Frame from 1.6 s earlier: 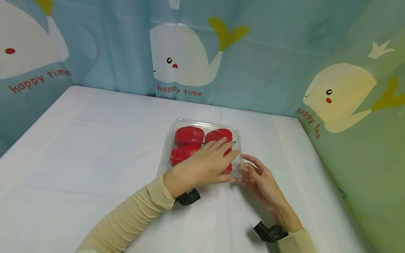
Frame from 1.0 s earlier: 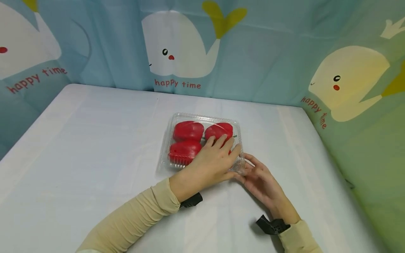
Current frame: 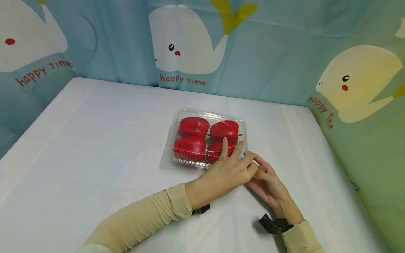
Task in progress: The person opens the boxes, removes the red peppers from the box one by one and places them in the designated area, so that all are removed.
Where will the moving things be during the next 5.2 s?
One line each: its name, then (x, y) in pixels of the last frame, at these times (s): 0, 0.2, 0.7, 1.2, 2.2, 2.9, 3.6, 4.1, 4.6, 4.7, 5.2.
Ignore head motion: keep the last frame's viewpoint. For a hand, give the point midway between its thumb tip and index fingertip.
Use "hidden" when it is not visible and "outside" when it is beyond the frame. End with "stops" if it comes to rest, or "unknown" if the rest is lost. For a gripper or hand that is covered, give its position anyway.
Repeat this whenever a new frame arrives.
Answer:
clear plastic clamshell box: (207, 140) (207, 140) (207, 141) (209, 139) (216, 134) (218, 133) (217, 135) (217, 134) (216, 135) (214, 140) (214, 139)
red bell pepper: (224, 130) (224, 130) (224, 130) (226, 129) (232, 126) (233, 125) (230, 126) (230, 126) (229, 127) (227, 128) (229, 130)
red bell pepper: (221, 151) (221, 151) (221, 151) (225, 149) (229, 150) (229, 149) (229, 149) (229, 149) (229, 150) (230, 154) (229, 154)
red bell pepper: (190, 148) (190, 148) (190, 148) (191, 147) (199, 141) (201, 142) (201, 144) (200, 144) (200, 145) (199, 151) (197, 150)
red bell pepper: (194, 126) (194, 126) (194, 126) (196, 126) (203, 121) (204, 121) (202, 122) (202, 122) (200, 123) (199, 127) (198, 128)
left hand: (255, 164) (255, 164) (255, 164) (242, 158) (215, 147) (211, 142) (211, 142) (211, 141) (209, 140) (208, 137) (199, 104)
right hand: (256, 163) (256, 164) (254, 162) (256, 162) (260, 159) stops

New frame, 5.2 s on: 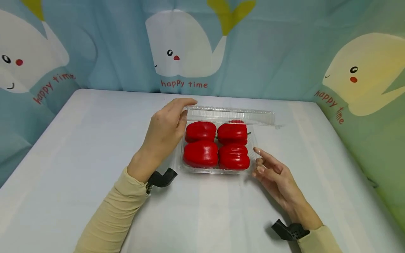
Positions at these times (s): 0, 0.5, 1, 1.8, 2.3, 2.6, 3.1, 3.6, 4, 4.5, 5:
left hand: (199, 108) (198, 103) (187, 99) (201, 147) stops
right hand: (265, 159) (265, 160) (265, 160) (272, 150) (248, 130) (242, 133) (241, 131) (236, 133) stops

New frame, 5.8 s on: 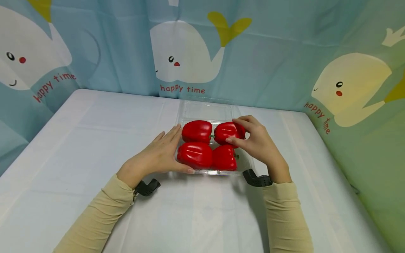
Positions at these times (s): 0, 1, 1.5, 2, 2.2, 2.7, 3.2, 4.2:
red bell pepper: (230, 134) (232, 130) (235, 129) (238, 129) (239, 129) (247, 129) (262, 128) (263, 136)
left hand: (196, 148) (201, 148) (211, 154) (214, 157) (215, 158) (214, 158) (216, 157) (199, 147)
right hand: (238, 130) (241, 126) (244, 126) (246, 125) (247, 126) (256, 126) (270, 124) (272, 130)

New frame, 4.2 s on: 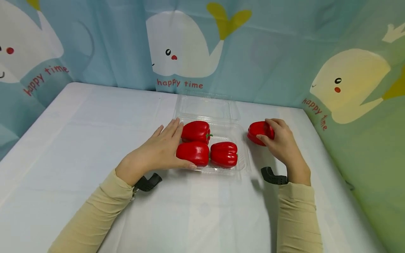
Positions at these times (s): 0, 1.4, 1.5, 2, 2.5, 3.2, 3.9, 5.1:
red bell pepper: (223, 154) (223, 154) (223, 154) (223, 154) (223, 154) (223, 154) (223, 153) (227, 146)
right hand: (271, 127) (267, 126) (268, 124) (258, 123) (247, 127) (231, 139) (220, 155) (224, 145)

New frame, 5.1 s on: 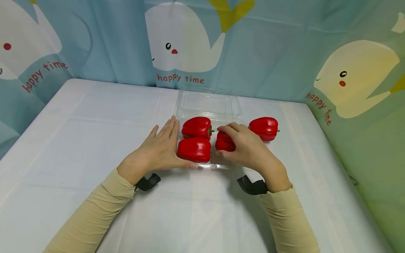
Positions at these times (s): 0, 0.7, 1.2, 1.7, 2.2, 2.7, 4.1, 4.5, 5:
red bell pepper: (229, 142) (252, 127) (265, 124) (275, 118) (288, 116) (294, 121) (290, 132) stops
right hand: (226, 141) (254, 124) (266, 119) (279, 112) (295, 112) (300, 117) (295, 130) (295, 128) (291, 116)

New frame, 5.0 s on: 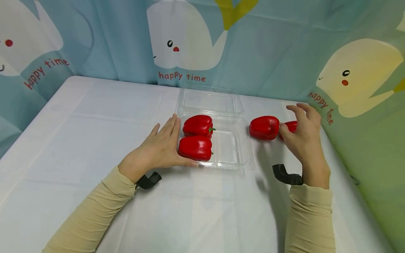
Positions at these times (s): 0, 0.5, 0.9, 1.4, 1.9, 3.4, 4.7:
red bell pepper: (195, 148) (195, 148) (195, 148) (195, 148) (195, 147) (210, 142) (223, 140)
red bell pepper: (198, 126) (198, 126) (198, 126) (198, 126) (198, 126) (205, 128) (205, 132)
right hand: (293, 116) (263, 115) (239, 125) (211, 144) (204, 149) (219, 139) (227, 138)

